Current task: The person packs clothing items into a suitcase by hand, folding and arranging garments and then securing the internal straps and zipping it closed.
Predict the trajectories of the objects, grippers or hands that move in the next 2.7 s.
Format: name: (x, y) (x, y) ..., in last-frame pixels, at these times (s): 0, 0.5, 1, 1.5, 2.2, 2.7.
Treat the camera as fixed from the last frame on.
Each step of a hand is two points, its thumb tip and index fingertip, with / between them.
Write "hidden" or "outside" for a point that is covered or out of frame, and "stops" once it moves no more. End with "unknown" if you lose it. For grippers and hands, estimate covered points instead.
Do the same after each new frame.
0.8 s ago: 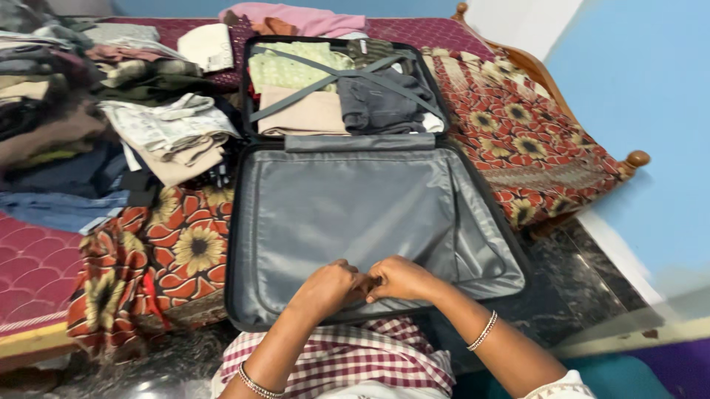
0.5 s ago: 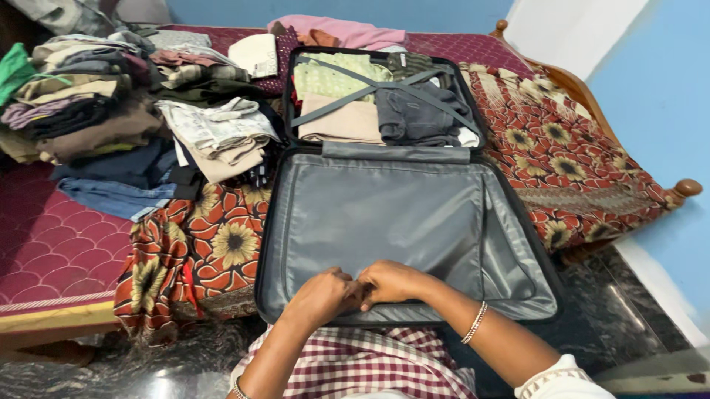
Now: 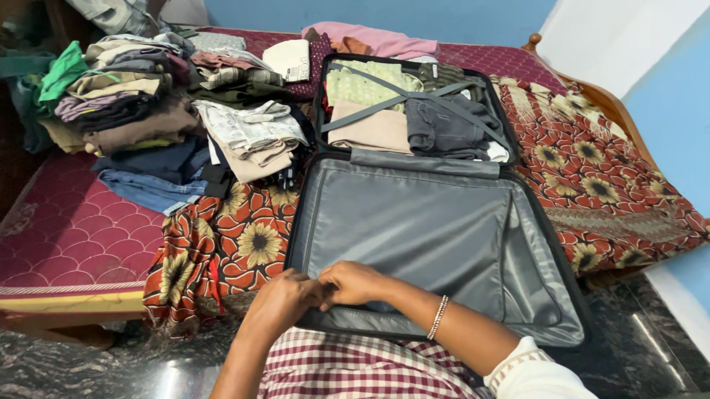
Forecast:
suitcase divider zipper pull: (326, 290) (299, 273) (311, 242) (323, 202) (328, 157) (329, 171)
left hand: (317, 303)/(317, 299) (289, 280)/(287, 276) (307, 252)/(306, 236) (313, 230)/(315, 205) (304, 236)/(321, 206) (312, 245)/(317, 234)
right hand: (323, 312)/(324, 295) (292, 290)/(296, 275) (308, 249)/(313, 244) (320, 203)/(326, 200) (327, 159)/(331, 155) (450, 222)/(454, 212)

